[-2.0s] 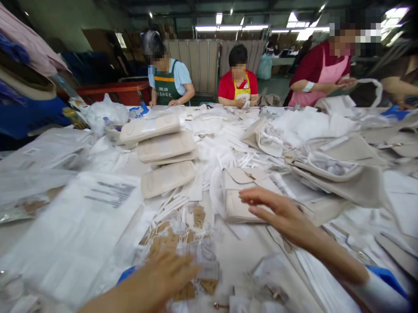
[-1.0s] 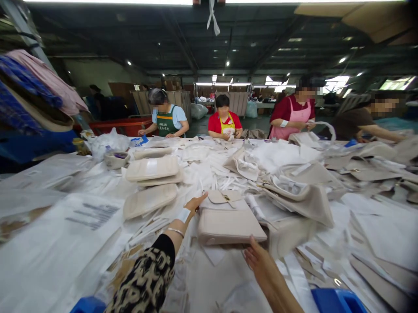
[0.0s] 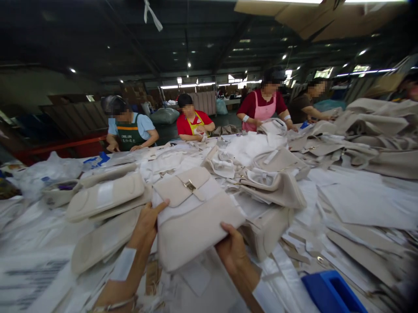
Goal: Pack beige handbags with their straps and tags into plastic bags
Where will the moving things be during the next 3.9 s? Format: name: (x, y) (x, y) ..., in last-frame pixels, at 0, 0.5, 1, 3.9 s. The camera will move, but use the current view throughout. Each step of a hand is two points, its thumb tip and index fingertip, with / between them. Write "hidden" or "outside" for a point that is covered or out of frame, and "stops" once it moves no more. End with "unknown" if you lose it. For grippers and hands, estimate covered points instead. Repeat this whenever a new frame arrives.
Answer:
beige flap handbag with gold clasp: (195, 217) (218, 183) (215, 189) (214, 202)
left hand: (170, 201)/(166, 197) (189, 174)/(189, 175) (177, 188)/(173, 185) outside
right hand: (223, 223)/(224, 211) (227, 195)/(228, 192) (221, 195)/(224, 193) outside

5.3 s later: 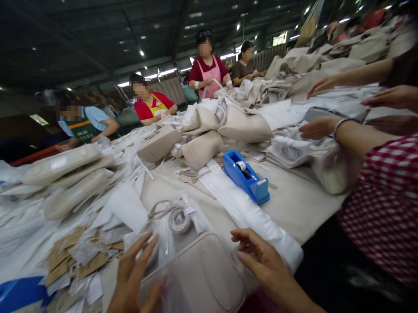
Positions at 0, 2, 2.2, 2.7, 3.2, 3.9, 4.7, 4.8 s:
beige handbag with wrapped straps: (193, 278) (202, 268) (190, 283) (187, 258) (185, 246) (194, 283) (190, 279) (188, 276)
white foam wrapping strip: (129, 207) (129, 207) (129, 207) (129, 207) (128, 214) outside outside outside
left hand: (167, 267)/(169, 234) outside/(146, 283) outside/(144, 291) (153, 311)/(151, 283) (124, 215)/(117, 217) outside outside outside/(90, 311)

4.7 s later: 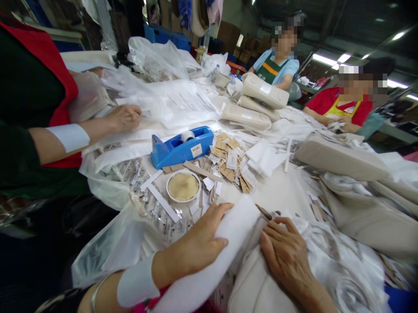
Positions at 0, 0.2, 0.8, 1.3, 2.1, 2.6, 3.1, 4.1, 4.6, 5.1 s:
beige handbag with wrapped straps: (274, 291) (277, 289) (286, 289) (281, 292) (289, 293) (294, 290) (275, 299) (281, 306) (275, 293) (279, 275)
white foam wrapping strip: (212, 259) (214, 263) (224, 240) (210, 247) (230, 247) (248, 258) (233, 267) (250, 259) (256, 240) hidden
left hand: (222, 244)/(236, 210) (230, 249)/(241, 209) (231, 239)/(245, 225) (263, 285)/(261, 265) (243, 233)/(245, 201) (255, 256)/(267, 226) (211, 259)/(247, 255) (244, 270)/(257, 268) (257, 261)/(253, 264) unknown
right hand: (262, 233)/(265, 251) (269, 235)/(269, 253) (279, 238)/(275, 255) (259, 242)/(261, 257) (276, 245)/(281, 265) (281, 244)/(282, 262) (261, 238)/(261, 254) (262, 258)/(263, 259) (267, 262)/(262, 258) (258, 247)/(265, 258)

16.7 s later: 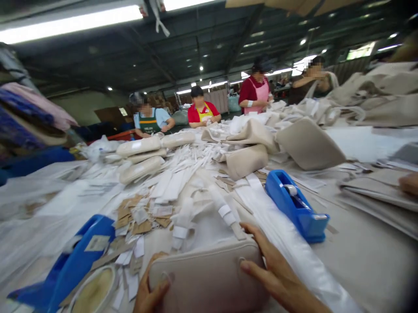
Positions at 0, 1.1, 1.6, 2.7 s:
beige handbag with wrapped straps: (206, 280) (208, 277) (212, 296) (207, 298)
left hand: (167, 275)/(169, 259) (173, 255)/(168, 255) (179, 279)/(195, 252) (179, 263)/(181, 243)
right hand: (245, 263)/(241, 227) (234, 238)/(239, 224) (237, 248)/(244, 234) (206, 252)/(196, 250)

